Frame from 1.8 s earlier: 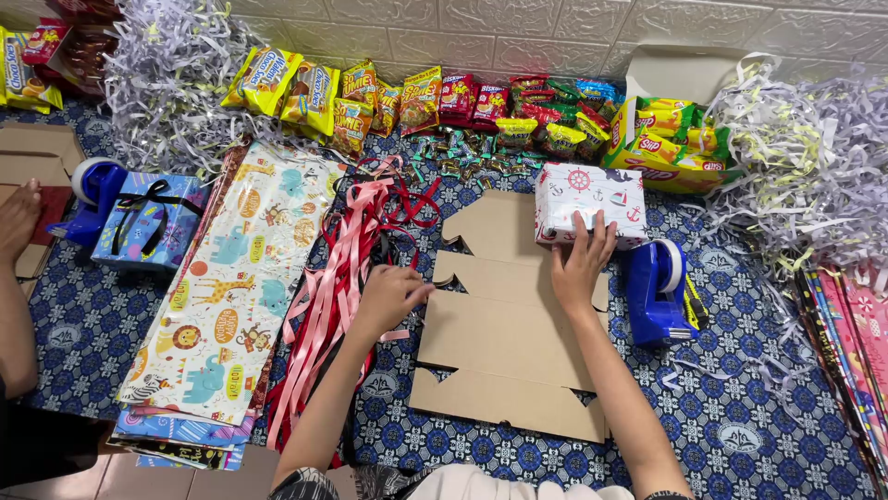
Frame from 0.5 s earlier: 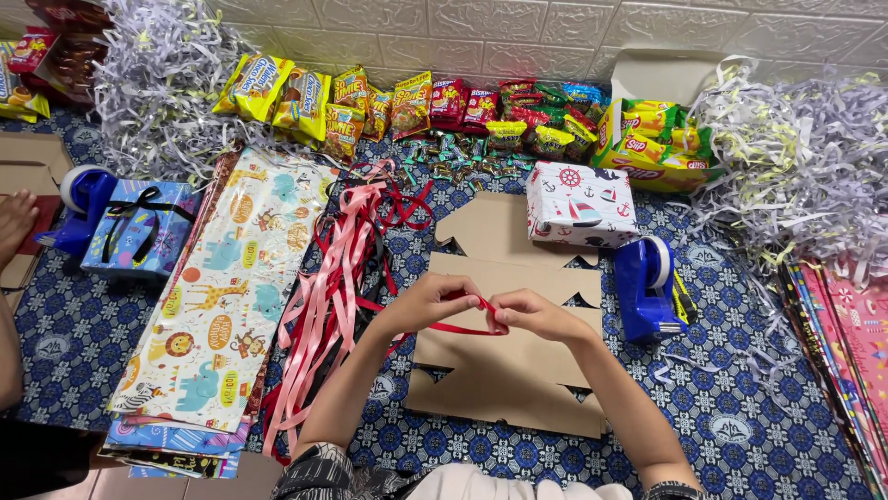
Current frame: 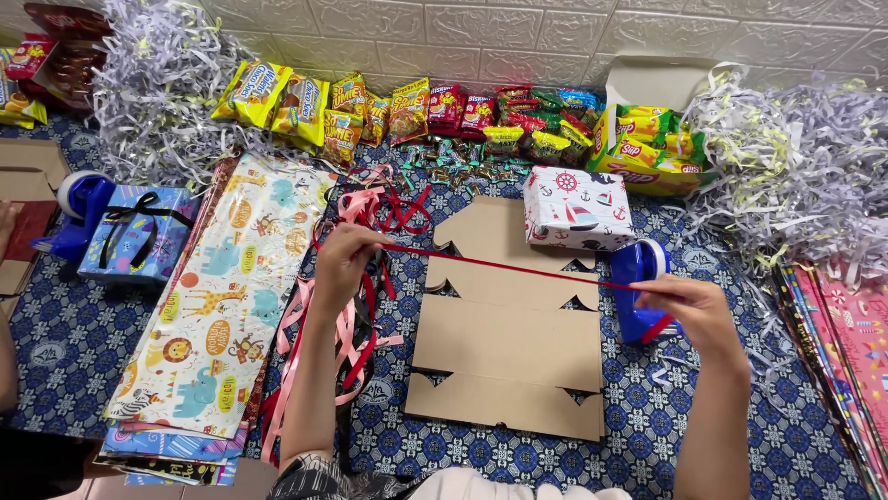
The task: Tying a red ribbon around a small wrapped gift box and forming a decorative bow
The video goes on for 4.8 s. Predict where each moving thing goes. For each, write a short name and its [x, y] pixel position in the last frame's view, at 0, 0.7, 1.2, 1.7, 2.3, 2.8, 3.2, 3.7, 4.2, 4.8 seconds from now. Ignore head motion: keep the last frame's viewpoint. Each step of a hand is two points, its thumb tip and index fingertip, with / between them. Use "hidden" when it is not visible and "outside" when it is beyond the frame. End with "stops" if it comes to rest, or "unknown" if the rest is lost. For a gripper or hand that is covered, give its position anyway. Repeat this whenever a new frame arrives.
white nautical-print gift box: [577, 207] [577, 207] [577, 207] [577, 207] [575, 203] [540, 215] [529, 233] [521, 279] [518, 307] [518, 310]
red satin ribbon: [506, 267] [555, 353] [529, 341] [522, 311] [520, 309] [516, 308] [518, 307] [469, 297] [579, 316] [574, 319]
left hand: [383, 246]/[388, 241] [441, 351]/[449, 334] [477, 360]/[468, 325] [479, 339]/[476, 304] [478, 338]/[476, 303] [476, 336]/[474, 301] [475, 335]/[473, 301] [474, 334]/[474, 298] [463, 334]/[468, 299] [460, 310]/[467, 299]
right hand: [646, 301]/[638, 286] [713, 388]/[708, 374] [515, 377]/[543, 344] [534, 332]/[545, 304] [527, 231]/[540, 211] [523, 257]/[527, 238] [530, 281]/[538, 253] [539, 332]/[543, 302] [528, 366]/[531, 337] [590, 329]/[581, 318]

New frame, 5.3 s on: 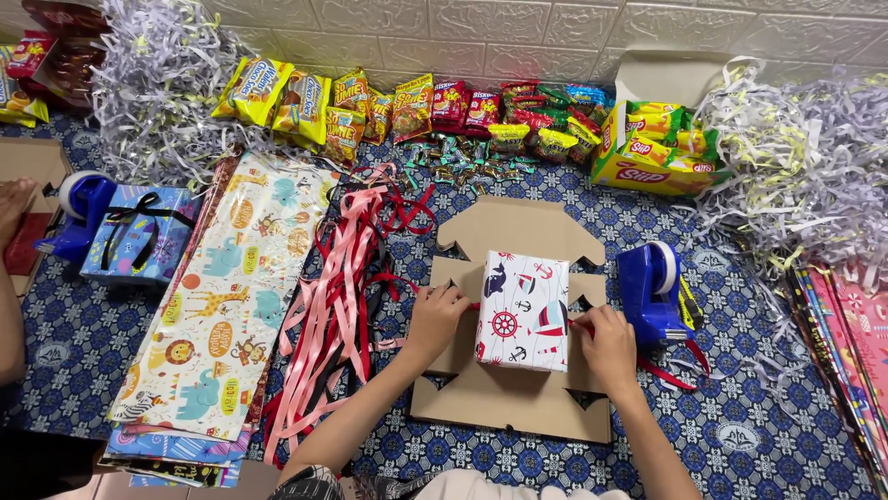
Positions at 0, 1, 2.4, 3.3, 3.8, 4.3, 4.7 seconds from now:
red satin ribbon: [574, 324] [572, 319] [535, 288] [570, 216] [584, 215] [601, 214] [606, 233]
left hand: [466, 301]/[464, 303] [467, 293]/[463, 288] [513, 274]/[527, 287] [553, 227]/[563, 204] [557, 235]/[566, 214] [563, 254]/[574, 233] [560, 244]/[576, 230]
right hand: [573, 328]/[581, 326] [569, 325]/[573, 321] [555, 294]/[544, 298] [575, 260]/[575, 247] [581, 253]/[584, 233] [599, 242]/[607, 221] [608, 224]/[613, 206]

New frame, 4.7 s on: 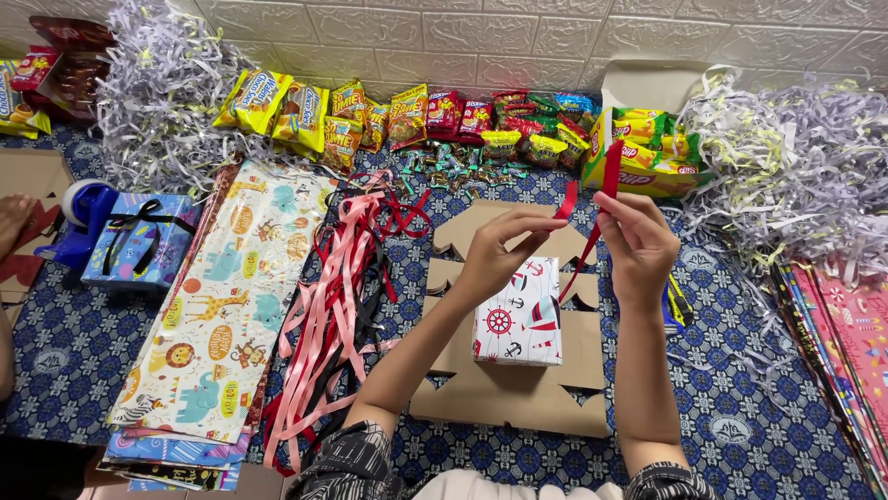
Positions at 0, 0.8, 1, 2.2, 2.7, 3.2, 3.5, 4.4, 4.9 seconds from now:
red satin ribbon: [594, 222] [587, 213] [590, 225] [577, 216] [578, 222] [572, 218] [584, 225] [589, 196] [596, 201]
left hand: [551, 234]/[565, 220] [553, 221]/[567, 205] [534, 210]/[549, 195] [573, 238]/[567, 217] [547, 206]/[550, 211] [563, 232]/[561, 228] [555, 209]/[564, 208] [563, 205]/[571, 193] [565, 200]/[569, 190]
right hand: [596, 214]/[600, 196] [584, 222]/[590, 202] [589, 223]/[597, 201] [569, 216]/[595, 185] [577, 210]/[588, 189] [565, 214]/[577, 193] [586, 206]/[595, 188] [590, 205]/[596, 195] [597, 207]/[635, 180]

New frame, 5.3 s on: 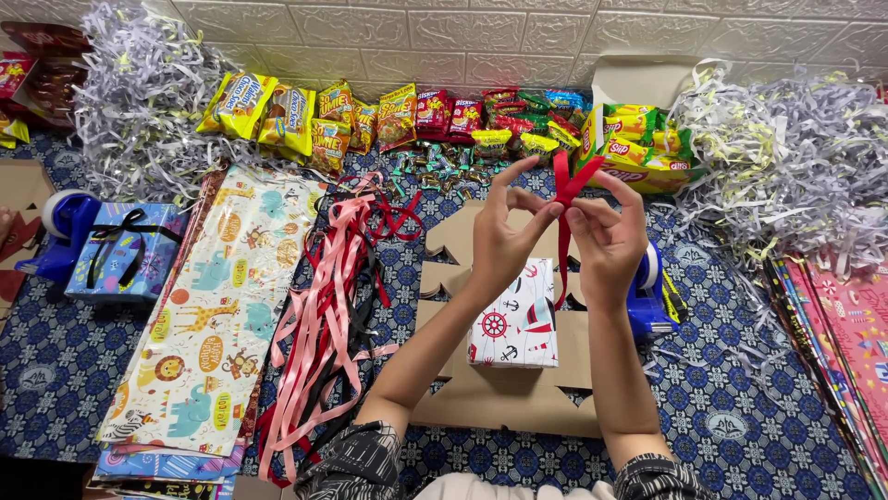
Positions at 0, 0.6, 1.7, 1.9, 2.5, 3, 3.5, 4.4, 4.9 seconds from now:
red satin ribbon: [565, 206] [559, 219] [554, 232] [552, 235] [535, 235] [530, 241] [528, 248] [532, 250] [517, 286]
left hand: [562, 206]/[532, 158] [567, 219]/[534, 226] [559, 252]/[554, 238] [556, 251]/[546, 225] [541, 229]/[530, 200] [539, 229]/[530, 204] [538, 225]/[528, 202] [498, 225]/[510, 219] [428, 261]/[437, 257]
right hand: [567, 209]/[599, 176] [576, 225]/[587, 173] [554, 217]/[563, 212] [556, 218]/[559, 208] [533, 241]/[534, 239] [534, 251]/[538, 225] [523, 269]/[519, 243] [607, 257]/[599, 254] [656, 271]/[649, 272]

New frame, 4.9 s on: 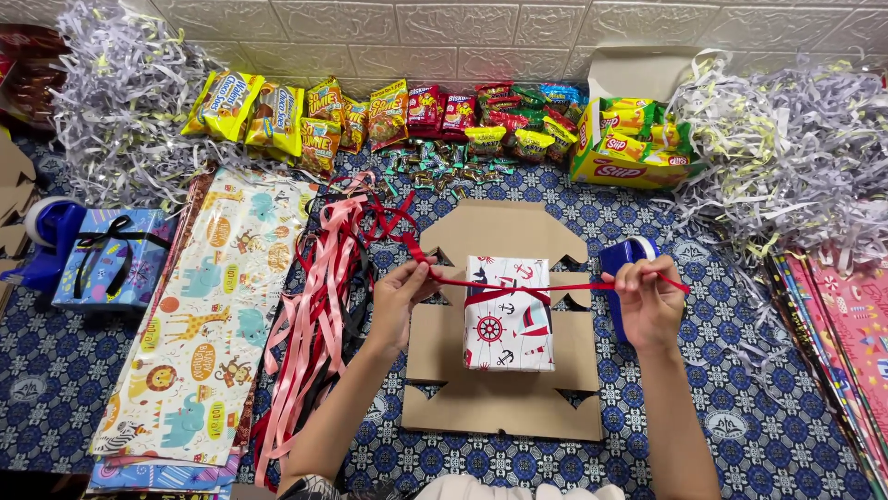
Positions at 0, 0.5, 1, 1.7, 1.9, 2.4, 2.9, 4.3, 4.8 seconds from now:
red satin ribbon: [513, 289] [512, 305] [511, 305] [510, 312] stops
left hand: [423, 265]/[432, 261] [411, 281]/[418, 287] [488, 341]/[469, 292] [484, 338]/[471, 310] [454, 317]/[466, 310] [460, 299]/[453, 304] [455, 302]/[455, 300] [546, 430]/[567, 441] [505, 358]/[502, 354]
right hand: [655, 272]/[648, 273] [576, 290]/[580, 293] [544, 307]/[559, 302] [550, 304]/[551, 312] [553, 302]/[561, 310] [555, 309]/[563, 317] [551, 307]/[556, 294] [542, 320]/[521, 306] [538, 321]/[521, 307]

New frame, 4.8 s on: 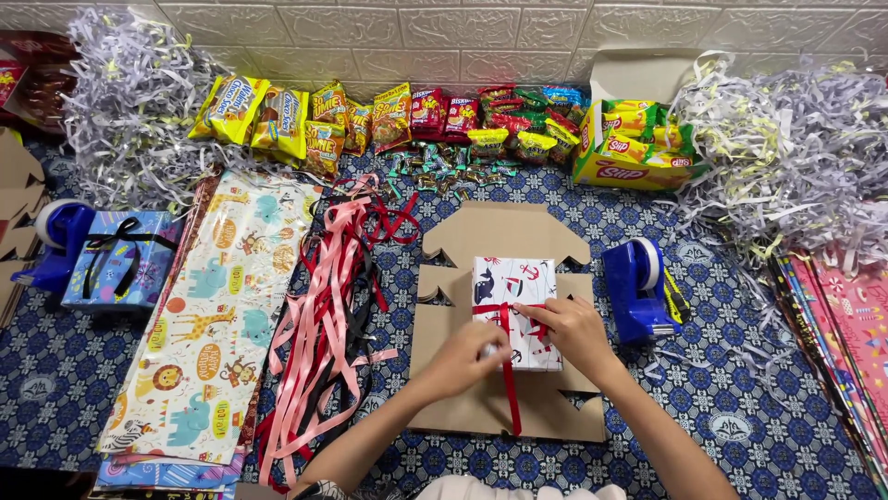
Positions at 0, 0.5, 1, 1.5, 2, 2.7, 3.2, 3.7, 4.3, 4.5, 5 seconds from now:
left hand: [507, 358]/[503, 354] [522, 325]/[511, 323] [518, 297]/[514, 296] [511, 289]/[509, 288] [508, 293]/[508, 280] [508, 305]/[507, 285] stops
right hand: [539, 321]/[523, 308] [540, 316]/[523, 308] [535, 315]/[522, 308] [534, 316]/[519, 308] [533, 313]/[517, 303] [537, 309]/[518, 297] [563, 339]/[563, 336] [561, 330]/[551, 324] [541, 335]/[545, 325] [539, 337]/[533, 333] [524, 347]/[523, 348]

